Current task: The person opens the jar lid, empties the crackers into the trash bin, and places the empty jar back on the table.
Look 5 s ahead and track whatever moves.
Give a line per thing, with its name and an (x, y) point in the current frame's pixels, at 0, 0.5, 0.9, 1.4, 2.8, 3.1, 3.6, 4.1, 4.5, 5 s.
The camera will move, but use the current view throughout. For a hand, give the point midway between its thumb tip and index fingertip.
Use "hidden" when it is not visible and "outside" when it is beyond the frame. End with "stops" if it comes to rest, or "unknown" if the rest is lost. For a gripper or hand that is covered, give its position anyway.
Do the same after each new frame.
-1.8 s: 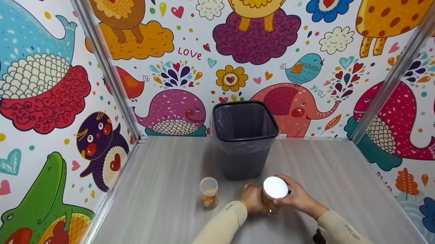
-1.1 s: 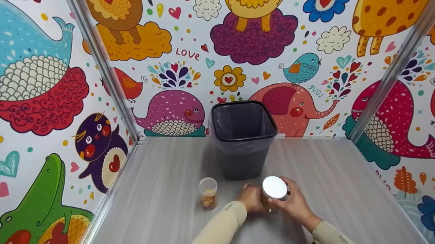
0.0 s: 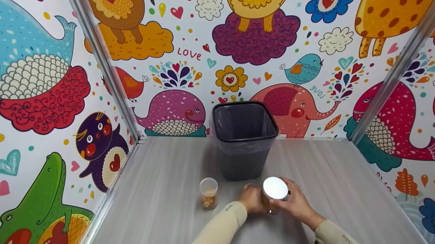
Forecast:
white round jar lid: (275, 188) (275, 188) (275, 188) (276, 189) (275, 188) (276, 188) (276, 187) (285, 182) (305, 180) (300, 197)
right hand: (275, 191) (276, 191) (274, 192) (274, 192) (275, 191) (275, 191) (275, 190) (283, 185) (303, 183) (300, 201)

